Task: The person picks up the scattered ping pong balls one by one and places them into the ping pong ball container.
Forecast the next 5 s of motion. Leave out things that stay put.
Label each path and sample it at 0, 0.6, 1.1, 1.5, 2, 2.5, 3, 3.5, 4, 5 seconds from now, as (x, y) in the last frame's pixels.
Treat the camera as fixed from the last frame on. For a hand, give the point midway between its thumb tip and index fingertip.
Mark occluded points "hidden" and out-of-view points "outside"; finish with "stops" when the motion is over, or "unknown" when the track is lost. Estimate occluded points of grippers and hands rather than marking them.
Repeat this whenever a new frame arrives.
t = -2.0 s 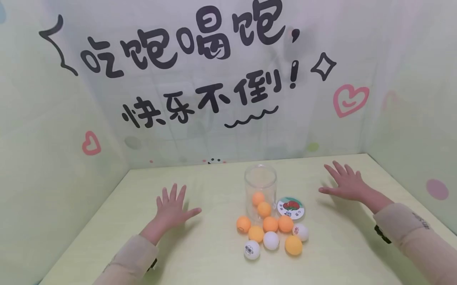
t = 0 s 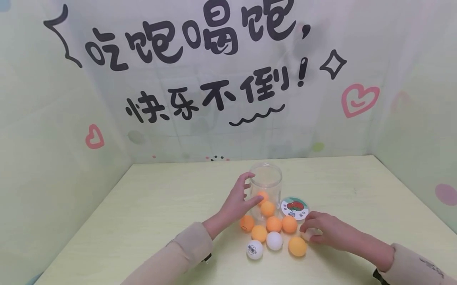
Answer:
white ping pong ball with red logo: (308, 232) (309, 203) (300, 174) (288, 163) (272, 169) (274, 169) hidden hidden hidden (257, 199)
right hand: (299, 239) (298, 208) (290, 180) (278, 169) (263, 174) (264, 175) (273, 172) (289, 187) (282, 215) (280, 224)

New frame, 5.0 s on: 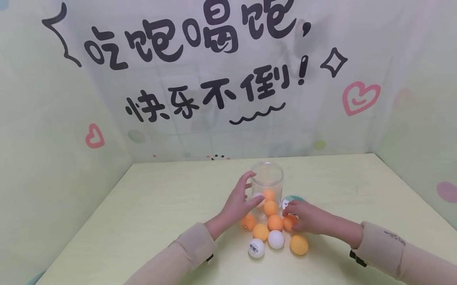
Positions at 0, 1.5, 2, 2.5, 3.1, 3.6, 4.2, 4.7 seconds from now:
orange ping pong ball: (291, 222) (291, 221) (296, 204) (298, 179) (286, 162) (273, 164) (263, 190) (263, 190)
right hand: (281, 222) (282, 222) (286, 206) (288, 182) (277, 164) (265, 166) (267, 171) (275, 193)

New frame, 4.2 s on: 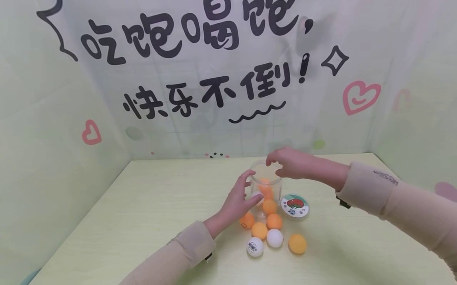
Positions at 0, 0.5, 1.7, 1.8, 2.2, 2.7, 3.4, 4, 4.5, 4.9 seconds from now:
yellow-orange ping pong ball: (297, 244) (297, 244) (295, 252) (295, 252) (295, 250) (296, 248) (297, 221) (293, 192) (283, 171) (275, 168)
right hand: (266, 171) (275, 193) (285, 255) (286, 255) (286, 254) (287, 250) (286, 222) (283, 194) (273, 173) (266, 169)

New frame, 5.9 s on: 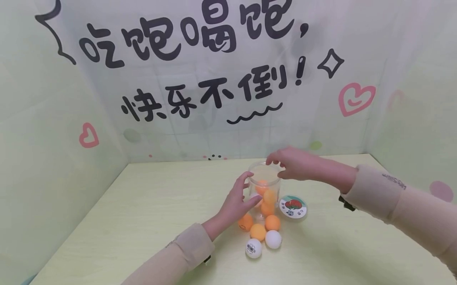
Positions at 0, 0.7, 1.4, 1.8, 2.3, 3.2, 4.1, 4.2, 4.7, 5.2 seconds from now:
plain white ping pong ball: (273, 239) (273, 239) (273, 240) (274, 241) (277, 245) (279, 243) (281, 208) (281, 202) (279, 176) (272, 162)
right hand: (266, 172) (272, 200) (266, 243) (267, 246) (270, 247) (272, 244) (274, 209) (275, 204) (272, 180) (265, 164)

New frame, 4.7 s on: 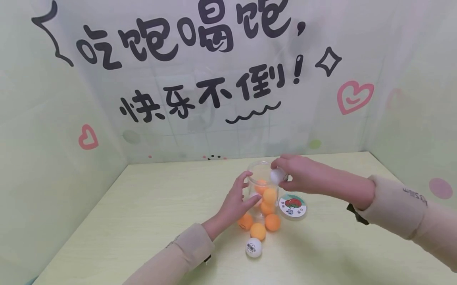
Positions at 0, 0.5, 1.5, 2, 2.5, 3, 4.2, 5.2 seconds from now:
plain white ping pong ball: (278, 176) (270, 161) (256, 193) stops
orange ping pong ball: (273, 222) (273, 222) (273, 222) (273, 222) (273, 222) (271, 224) (277, 231) (280, 222)
right hand: (271, 180) (263, 164) (261, 166) (265, 170) (268, 197) (265, 219) (268, 234) (271, 224)

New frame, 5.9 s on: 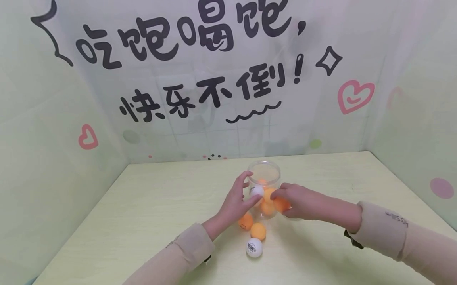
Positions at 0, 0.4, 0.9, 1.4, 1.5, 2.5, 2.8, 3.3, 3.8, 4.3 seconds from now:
orange ping pong ball: (281, 203) (283, 194) (283, 182) (278, 173) (277, 172) (269, 170) (258, 177) stops
right hand: (271, 207) (273, 199) (273, 188) (268, 178) (268, 176) (260, 165) (262, 165) (261, 170) (265, 174) (264, 178)

